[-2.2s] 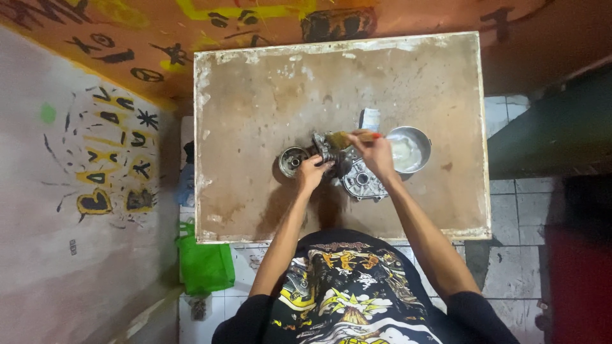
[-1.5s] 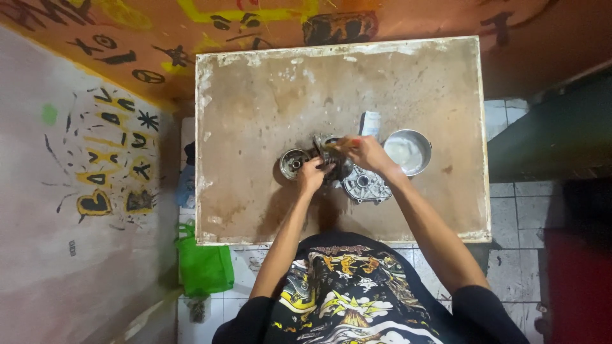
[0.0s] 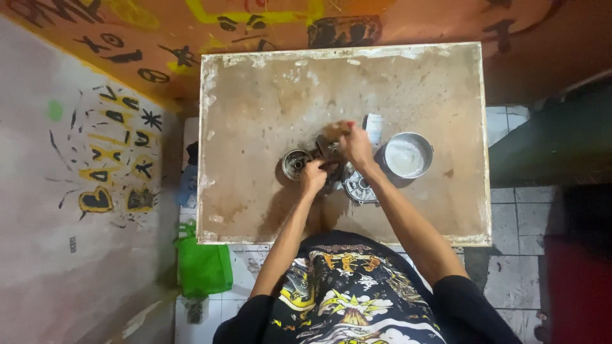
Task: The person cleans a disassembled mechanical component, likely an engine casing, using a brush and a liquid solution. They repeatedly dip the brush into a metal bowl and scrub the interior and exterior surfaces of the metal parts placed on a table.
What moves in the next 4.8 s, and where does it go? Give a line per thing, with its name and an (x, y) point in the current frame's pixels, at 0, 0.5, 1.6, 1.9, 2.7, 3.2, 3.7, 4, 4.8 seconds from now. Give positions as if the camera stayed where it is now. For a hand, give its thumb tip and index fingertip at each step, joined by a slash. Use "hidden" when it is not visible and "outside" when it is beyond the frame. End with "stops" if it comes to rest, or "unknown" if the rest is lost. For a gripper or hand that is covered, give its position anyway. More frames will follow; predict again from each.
yellow paintbrush with red-tipped handle: (338, 130) (354, 127) (340, 145) (354, 135) (356, 133) (354, 135) (357, 131) (345, 136) (359, 131)
right hand: (341, 129)/(339, 123) (358, 125)/(354, 126) (342, 142)/(341, 140) (351, 135)/(349, 133) (356, 124)/(360, 129) (355, 127)/(362, 132) (358, 130)/(356, 132) (344, 131)/(349, 135) (358, 134)/(358, 137)

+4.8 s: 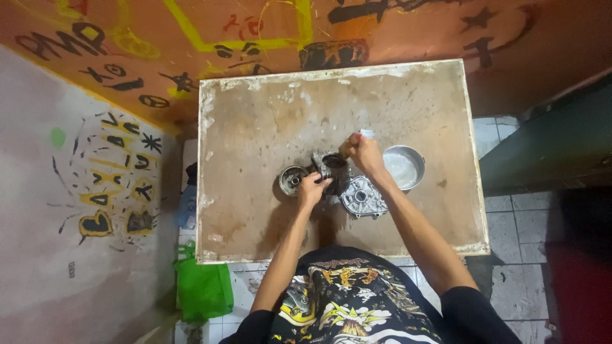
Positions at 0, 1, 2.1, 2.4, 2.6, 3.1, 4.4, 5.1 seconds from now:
yellow paintbrush with red-tipped handle: (350, 145) (337, 149) (348, 153) (338, 159) (345, 156) (348, 154) (408, 174) (419, 168)
right hand: (349, 147)/(350, 151) (333, 147)/(339, 150) (350, 155)/(349, 154) (337, 157)/(338, 159) (347, 152)/(349, 152) (346, 149)/(347, 152) (409, 167)/(413, 169) (434, 168)/(425, 169)

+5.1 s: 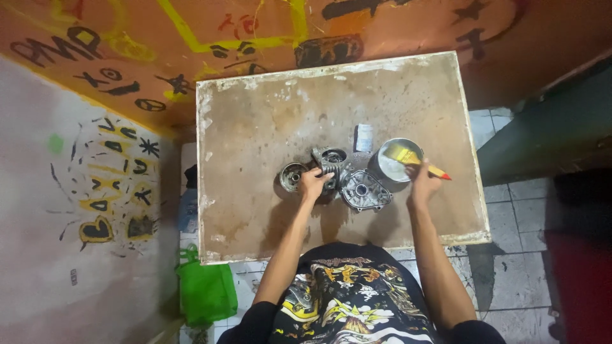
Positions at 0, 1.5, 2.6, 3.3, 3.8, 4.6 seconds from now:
yellow paintbrush with red-tipped handle: (415, 161) (373, 163) (362, 167) (397, 167) (399, 169) (397, 163)
right hand: (430, 161)/(421, 162) (370, 162)/(368, 160) (362, 164)/(362, 162) (401, 162)/(402, 163) (398, 168)/(399, 168) (405, 162)/(401, 158)

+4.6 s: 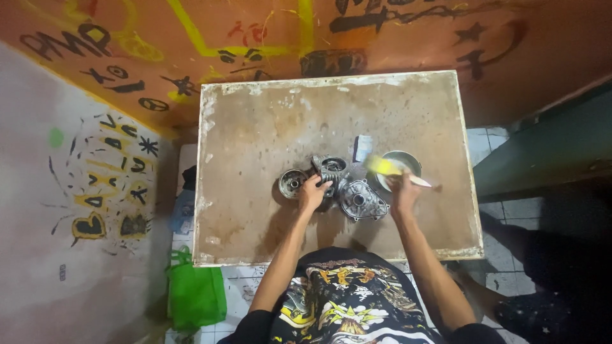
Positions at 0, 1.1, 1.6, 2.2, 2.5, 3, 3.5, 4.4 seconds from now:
yellow paintbrush with red-tipped handle: (396, 171) (353, 177) (356, 176) (346, 182) (362, 168) (360, 168) (367, 165) (346, 173)
right hand: (404, 170)/(401, 167) (353, 179)/(351, 176) (358, 174)/(358, 171) (347, 183)/(346, 181) (361, 167)/(356, 166) (361, 168)/(357, 166) (364, 161)/(364, 164) (348, 173)/(345, 170)

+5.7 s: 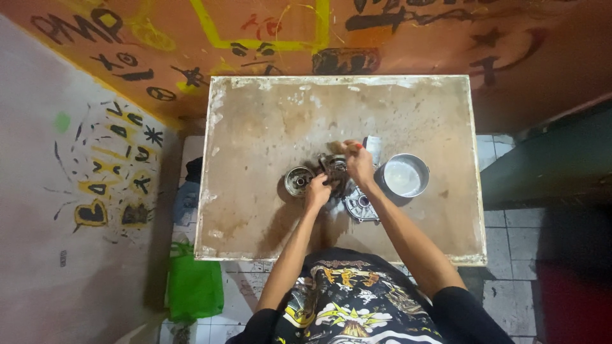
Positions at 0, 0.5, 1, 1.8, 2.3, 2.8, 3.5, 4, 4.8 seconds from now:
yellow paintbrush with red-tipped handle: (345, 146) (347, 151) (372, 150) (413, 169) (411, 178) (403, 173) (373, 182) (369, 180) (366, 160)
right hand: (344, 145)/(344, 144) (349, 154)/(346, 151) (375, 149)/(373, 145) (421, 161)/(422, 164) (408, 173)/(412, 173) (417, 173)/(411, 173) (380, 180)/(378, 181) (374, 181)/(373, 179) (370, 157)/(371, 156)

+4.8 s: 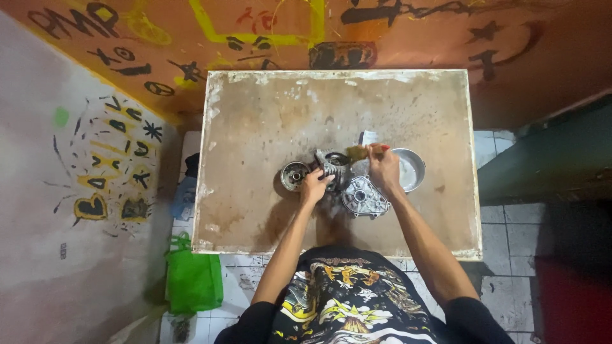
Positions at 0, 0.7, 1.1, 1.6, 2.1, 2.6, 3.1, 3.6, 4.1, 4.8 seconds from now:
yellow paintbrush with red-tipped handle: (364, 151) (370, 155) (366, 165) (368, 165) (372, 166) (361, 168) (356, 174) (356, 177) (355, 174) (347, 155)
right hand: (369, 148)/(369, 147) (372, 151)/(370, 151) (370, 162)/(368, 161) (370, 163)/(371, 161) (378, 163)/(375, 164) (367, 166)/(366, 165) (361, 171)/(361, 171) (360, 173)/(359, 172) (358, 172)/(358, 171) (346, 158)/(345, 152)

